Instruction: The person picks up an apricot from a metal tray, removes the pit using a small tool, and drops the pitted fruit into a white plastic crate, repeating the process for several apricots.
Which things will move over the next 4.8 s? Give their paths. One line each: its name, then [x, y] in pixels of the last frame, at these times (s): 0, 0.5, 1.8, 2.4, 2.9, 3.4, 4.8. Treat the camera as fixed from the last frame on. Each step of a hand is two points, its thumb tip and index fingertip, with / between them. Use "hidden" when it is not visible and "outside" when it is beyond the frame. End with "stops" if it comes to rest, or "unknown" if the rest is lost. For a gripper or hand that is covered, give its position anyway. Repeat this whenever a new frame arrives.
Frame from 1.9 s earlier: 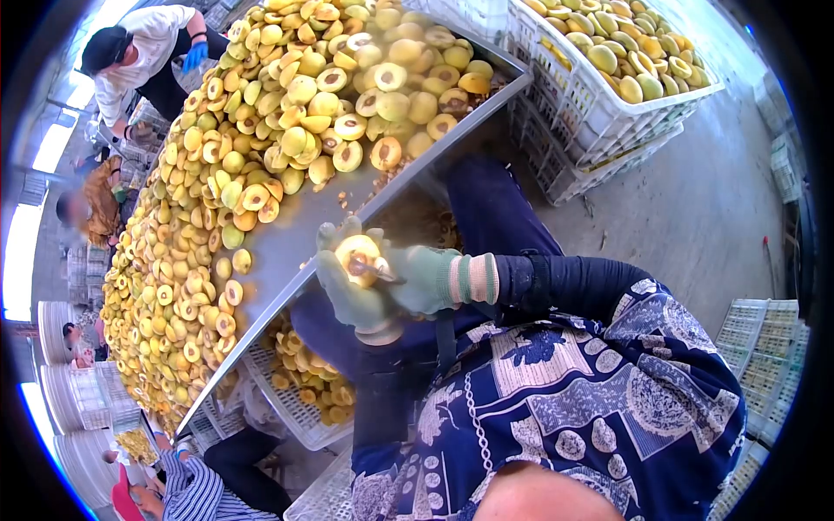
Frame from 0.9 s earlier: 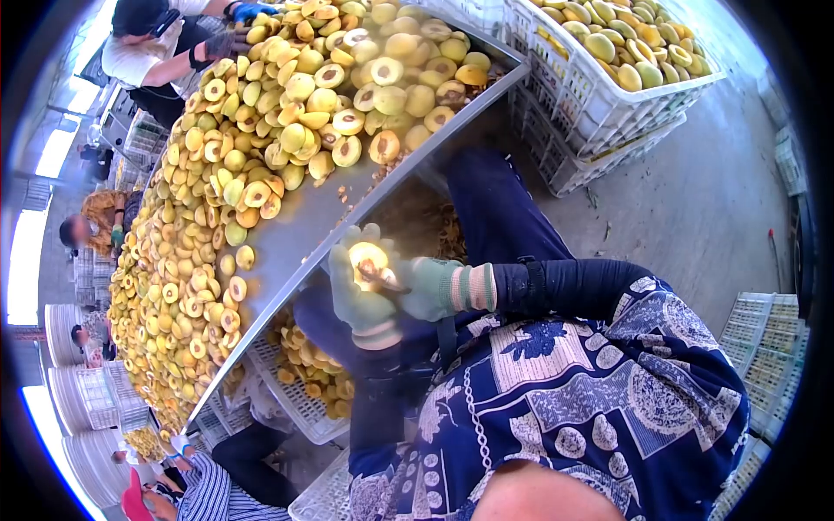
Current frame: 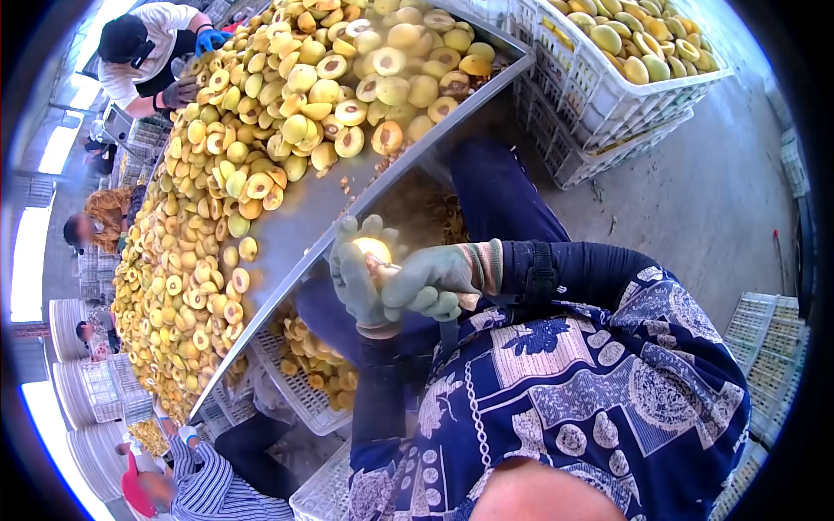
small metal pitting tool: [387, 272] [380, 274] [395, 213] [400, 178] [370, 211] [371, 231] [387, 256]
yellow apricot half: [349, 142] [349, 142] [349, 142] [356, 141] [343, 205] [349, 221] [366, 242]
left hand: [339, 249]/[347, 218] [335, 251]/[347, 222] [261, 310]/[256, 308] [370, 136]/[356, 142] [307, 203]/[328, 172] [319, 224]/[323, 198] [338, 235]/[346, 212]
right hand: [395, 300]/[402, 309] [385, 283]/[395, 303] [384, 227]/[385, 240] [391, 197]/[396, 206] [369, 230]/[368, 212] [372, 254]/[375, 237] [394, 280]/[407, 282]

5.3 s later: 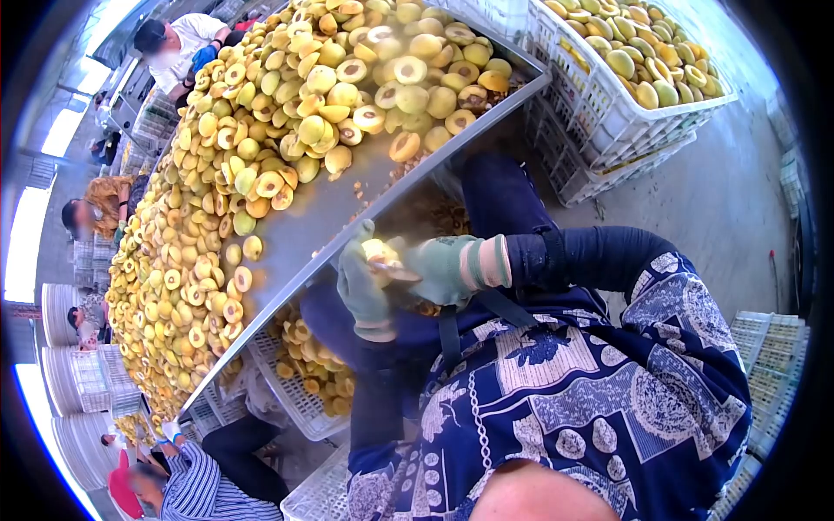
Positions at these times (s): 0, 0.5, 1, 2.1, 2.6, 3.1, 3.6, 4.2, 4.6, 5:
small metal pitting tool: [395, 270] [386, 272] [393, 278] [375, 275] [399, 238] [398, 190] [376, 219] [373, 259] [373, 265] [379, 268]
yellow apricot half: [379, 257] [367, 265] [377, 266] [332, 287] hidden hidden hidden hidden hidden hidden
yellow apricot half: hidden hidden hidden hidden hidden [310, 152] [350, 224] [354, 256] [354, 260] [366, 259]
left hand: [350, 248]/[359, 227] [336, 245]/[361, 223] [347, 248]/[365, 230] [328, 273]/[312, 257] [287, 190]/[271, 186] [298, 146]/[307, 135] [320, 217]/[329, 188] [315, 248]/[327, 220] [312, 249]/[340, 225] [322, 247]/[349, 227]
right hand: [412, 293]/[413, 294] [414, 291]/[411, 288] [419, 299]/[419, 290] [379, 301]/[382, 312] [405, 265]/[408, 265] [392, 206]/[401, 212] [381, 235]/[373, 206] [387, 278]/[383, 260] [395, 270]/[380, 257] [403, 293]/[400, 281]

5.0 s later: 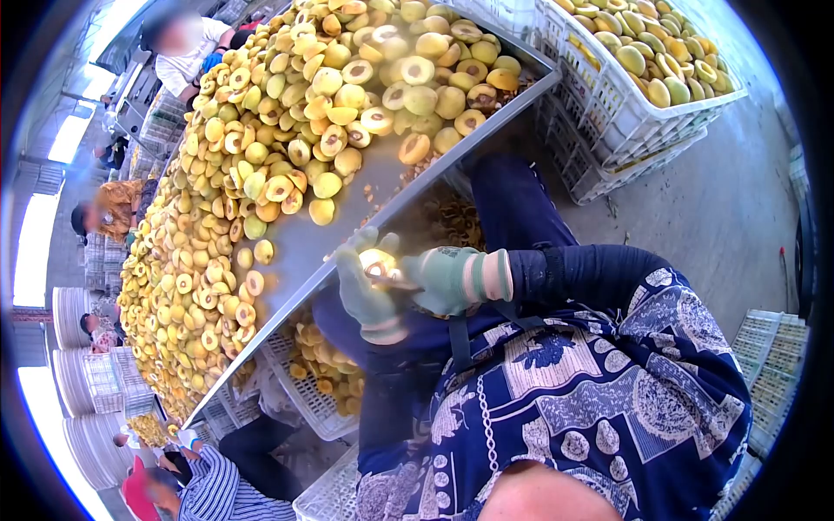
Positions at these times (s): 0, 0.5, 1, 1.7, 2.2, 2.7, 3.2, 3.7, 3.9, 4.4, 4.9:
small metal pitting tool: [390, 274] [383, 289] [415, 254] [374, 246] [392, 259] [411, 258] [428, 253] [420, 258] [413, 278] [421, 289] [387, 295]
yellow apricot half: [377, 266] [353, 276] hidden hidden hidden hidden hidden hidden hidden hidden hidden
yellow apricot half: [327, 184] [327, 184] [327, 184] [348, 241] [373, 258] [396, 260] [409, 249] [400, 257] [396, 274] [401, 277] [363, 281]
left hand: [331, 255]/[359, 234] [322, 265]/[331, 247] [298, 244]/[288, 242] [312, 233]/[344, 202] [339, 248]/[359, 214] [365, 231]/[396, 221] [377, 231]/[403, 221] [365, 240]/[389, 216] [374, 261]/[375, 237] [375, 258]/[396, 240] [337, 279]/[336, 255]
right hand: [414, 299]/[411, 286] [394, 306]/[401, 324] [418, 278]/[430, 286] [381, 262]/[383, 241] [410, 278]/[406, 252] [442, 266]/[428, 253] [450, 262]/[442, 256] [432, 275]/[434, 282] [430, 293]/[434, 301] [434, 320]/[440, 324] [395, 309]/[391, 332]

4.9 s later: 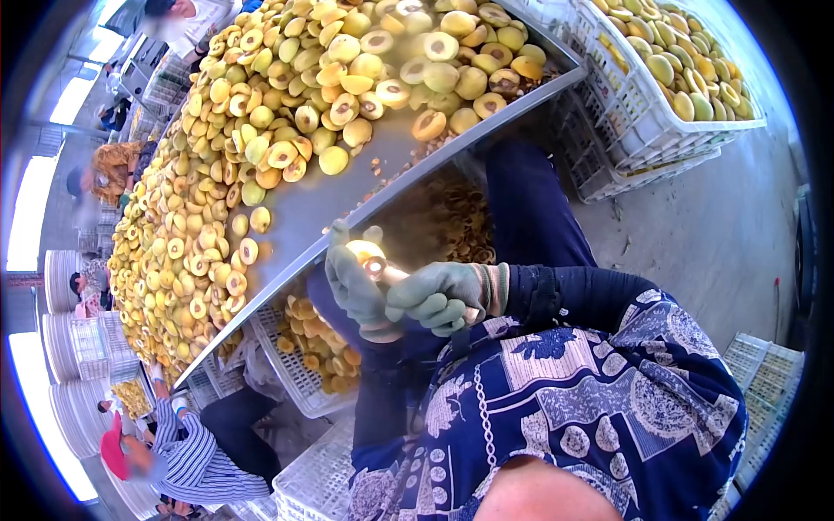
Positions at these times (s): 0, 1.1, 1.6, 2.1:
small metal pitting tool: [392, 275] [416, 198] [402, 225] [401, 247]
yellow apricot half: [334, 160] [330, 162] [380, 225] [384, 251]
left hand: [340, 253]/[339, 227] [317, 160]/[326, 155] [340, 213]/[363, 182] [345, 236]/[355, 200]
right hand: [399, 291]/[393, 314] [408, 211]/[416, 227] [404, 246]/[404, 220] [399, 279]/[403, 267]

